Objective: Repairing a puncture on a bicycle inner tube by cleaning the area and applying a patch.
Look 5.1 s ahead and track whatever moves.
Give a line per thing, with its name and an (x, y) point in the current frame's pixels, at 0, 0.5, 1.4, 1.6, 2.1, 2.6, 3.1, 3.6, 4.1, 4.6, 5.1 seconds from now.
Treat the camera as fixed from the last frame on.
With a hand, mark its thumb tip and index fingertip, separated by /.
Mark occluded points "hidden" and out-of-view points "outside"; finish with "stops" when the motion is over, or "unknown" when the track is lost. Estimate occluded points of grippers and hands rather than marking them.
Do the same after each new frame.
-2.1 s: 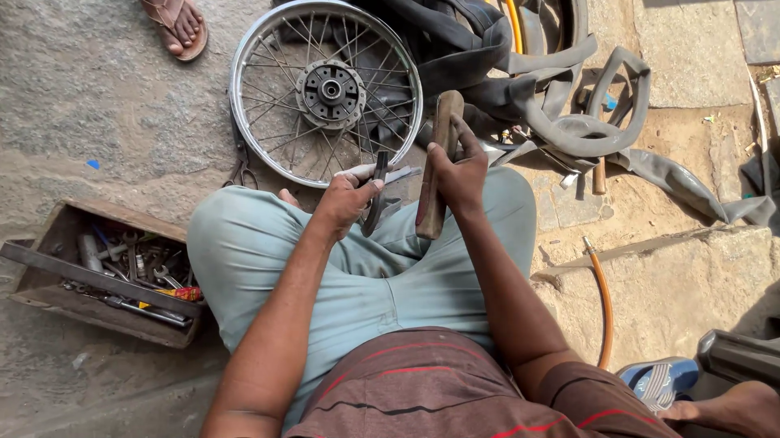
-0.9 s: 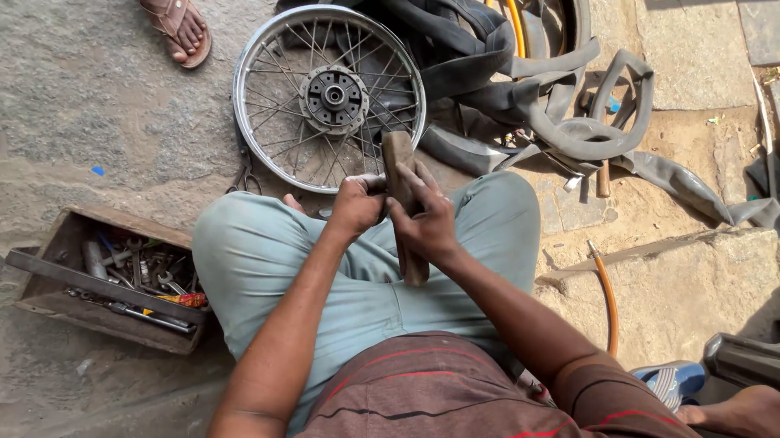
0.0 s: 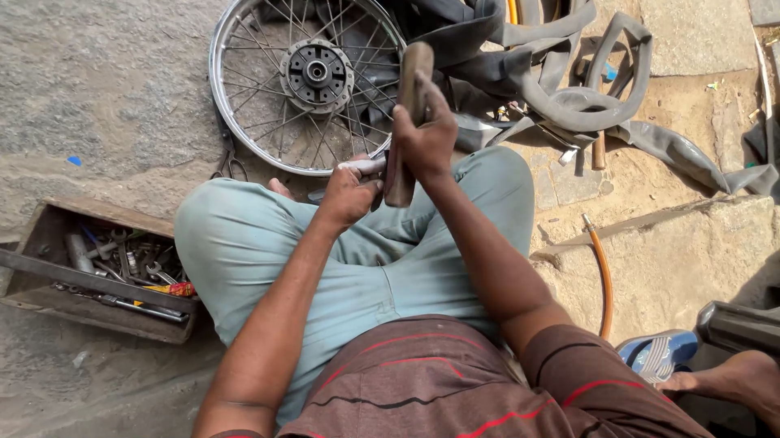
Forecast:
wooden sanding block: (407, 124) (450, 116) (409, 169) (451, 104) (418, 164) (407, 162) (439, 129) (424, 157) (402, 143) (419, 149) (391, 183)
strip of inner tube rubber: (378, 189) (384, 181) (384, 184) (386, 183) (382, 186) (380, 191) (391, 199) (381, 187) (371, 177) (372, 174) (372, 195)
left hand: (384, 185)/(393, 170) (386, 182)/(391, 160) (385, 179)/(395, 161) (386, 187)/(392, 166) (386, 188)/(396, 161) (390, 200)/(401, 176) (392, 203)/(405, 172) (383, 186)/(390, 164) (366, 164)/(373, 158) (373, 169)/(376, 155) (380, 185)/(387, 173)
right hand: (402, 115)/(424, 83) (433, 112)/(459, 82) (405, 146)/(421, 106) (428, 105)/(455, 69) (411, 142)/(433, 102) (397, 149)/(414, 110) (424, 120)/(450, 81) (408, 145)/(429, 103) (403, 125)/(379, 89) (404, 142)/(421, 99) (384, 151)/(399, 110)

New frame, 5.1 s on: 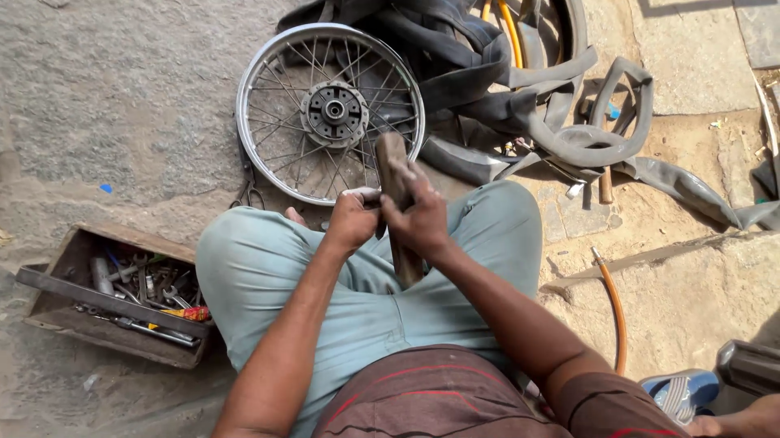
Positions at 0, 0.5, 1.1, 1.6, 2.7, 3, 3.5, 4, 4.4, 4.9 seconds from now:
wooden sanding block: (400, 209) (424, 165) (412, 220) (424, 174) (419, 200) (429, 202) (419, 201) (440, 182) (407, 233) (384, 237)
strip of inner tube rubber: (381, 221) (394, 222) (392, 224) (392, 224) (392, 230) (394, 225) (391, 234) (389, 214) (382, 202) (391, 182)
left hand: (390, 212)/(396, 201) (394, 221)/(402, 209) (399, 213)/(403, 209) (399, 224)/(408, 210) (400, 226)/(408, 206) (398, 225)/(404, 209) (397, 234)/(408, 210) (389, 217)/(391, 190) (379, 194)/(375, 173) (386, 199)/(385, 182)
right hand: (395, 180)/(410, 144) (414, 163)/(433, 131) (407, 200)/(422, 163) (418, 167)/(438, 135) (412, 181)/(431, 144) (421, 183)/(444, 148) (410, 189)/(428, 152) (424, 174)/(445, 146) (411, 212)/(415, 194) (396, 191)/(398, 167)

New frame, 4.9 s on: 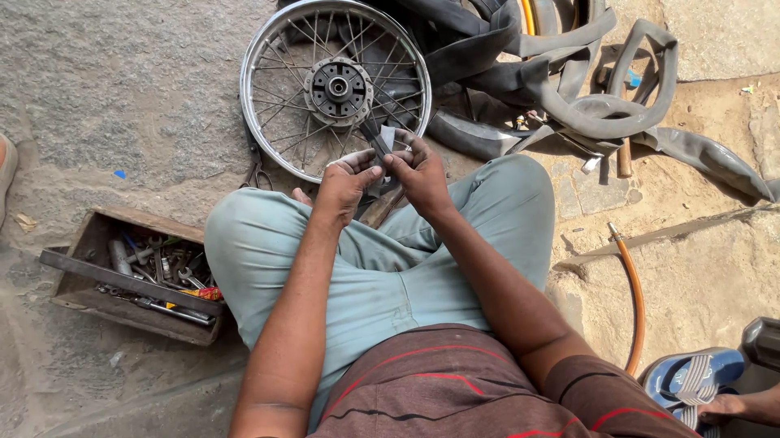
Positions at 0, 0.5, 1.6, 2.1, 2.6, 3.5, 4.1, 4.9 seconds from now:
wooden sanding block: (381, 208) (381, 208) (505, 137) (515, 192) (378, 149) (405, 109) (384, 159) (389, 140)
strip of inner tube rubber: (383, 148) (354, 174) (368, 171) (370, 172) (376, 172) (394, 171) (385, 184) (370, 208)
left hand: (379, 167)/(378, 150) (344, 146)/(345, 139) (351, 147)/(354, 138) (358, 151)/(363, 141) (389, 178)/(398, 167) (394, 189)/(400, 179) (391, 190)/(401, 174) (374, 208)/(384, 188)
right hand: (388, 157)/(390, 132) (418, 150)/(436, 142) (548, 103)/(553, 66) (509, 200)/(523, 150) (392, 124)/(405, 88) (418, 117)/(433, 92) (400, 140)/(414, 105) (388, 136)/(401, 100)

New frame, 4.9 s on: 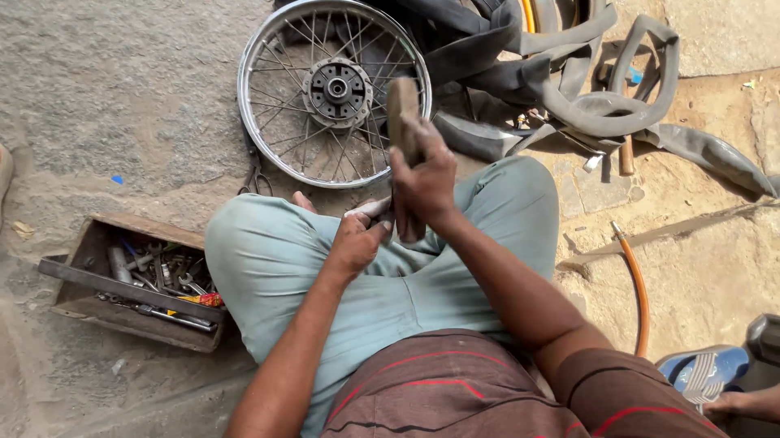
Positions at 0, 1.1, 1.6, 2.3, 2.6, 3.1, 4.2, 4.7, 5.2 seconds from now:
wooden sanding block: (406, 159) (395, 150) (413, 133) (386, 193) (360, 184) (380, 170) (385, 161) (435, 118) (396, 187)
strip of inner tube rubber: (385, 220) (376, 215) (369, 201) (364, 206) (352, 197) (360, 205) (367, 200) (377, 201) (378, 212)
left hand: (390, 220)/(399, 199) (379, 224)/(392, 209) (362, 214)/(375, 180) (364, 204)/(380, 184) (361, 194)/(370, 176) (361, 206)/(376, 178) (367, 198)/(380, 180) (378, 207)/(390, 185) (377, 207)/(389, 183)
right hand: (402, 149)/(414, 114) (384, 158)/(392, 123) (391, 127)/(404, 91) (369, 175)/(384, 124) (355, 180)/(363, 128) (364, 158)/(383, 115) (375, 145)/(395, 103) (417, 113)/(446, 76) (386, 166)/(401, 124)

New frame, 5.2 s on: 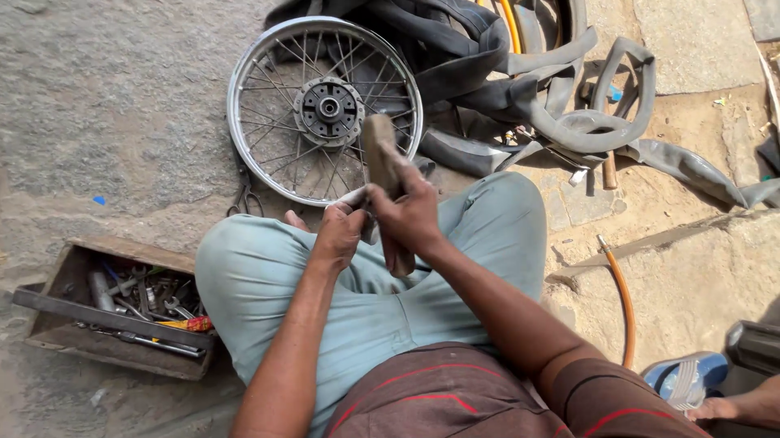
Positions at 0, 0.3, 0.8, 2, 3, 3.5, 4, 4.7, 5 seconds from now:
wooden sanding block: (389, 195) (423, 143) (379, 194) (385, 169) (384, 190) (392, 163) (401, 185) (383, 205) (424, 149)
left hand: (367, 214)/(379, 191) (368, 218)/(380, 191) (364, 215)/(375, 206) (365, 215)/(379, 188) (363, 213)/(373, 199) (371, 227)/(382, 209) (362, 203)/(369, 194) (367, 211)/(374, 200) (370, 215)/(374, 202)
right hand: (378, 174)/(393, 132) (403, 140)/(428, 103) (368, 173)/(379, 129) (386, 125)/(396, 125) (379, 165)/(398, 126) (381, 162)/(398, 124) (389, 178)/(400, 137) (376, 187)/(394, 147) (399, 154)/(425, 119)

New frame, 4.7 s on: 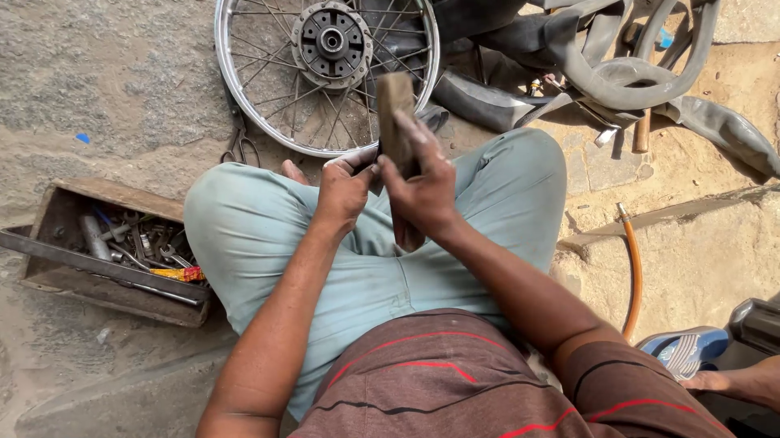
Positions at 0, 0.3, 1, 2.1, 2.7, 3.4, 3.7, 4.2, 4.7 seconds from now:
wooden sanding block: (401, 162) (453, 100) (415, 108) (398, 167) (460, 94) (418, 126) (404, 169) (418, 128) (442, 112)
strip of inner tube rubber: (375, 176) (387, 165) (383, 173) (376, 188) (393, 180) (388, 186) (380, 191) (383, 189) (389, 171)
left hand: (381, 168)/(389, 156) (384, 172)/(389, 158) (385, 176)/(393, 161) (386, 177)/(395, 159) (390, 187)/(398, 162) (393, 191)/(403, 160) (387, 186)/(393, 158) (385, 188)/(393, 158) (386, 176)/(391, 160)
right hand: (394, 140)/(419, 95) (425, 104)/(459, 63) (400, 110)/(427, 66) (391, 150)/(412, 105) (437, 93)/(474, 56) (402, 122)/(426, 80) (391, 149)/(410, 103) (403, 124)/(427, 82) (423, 106)/(456, 66)

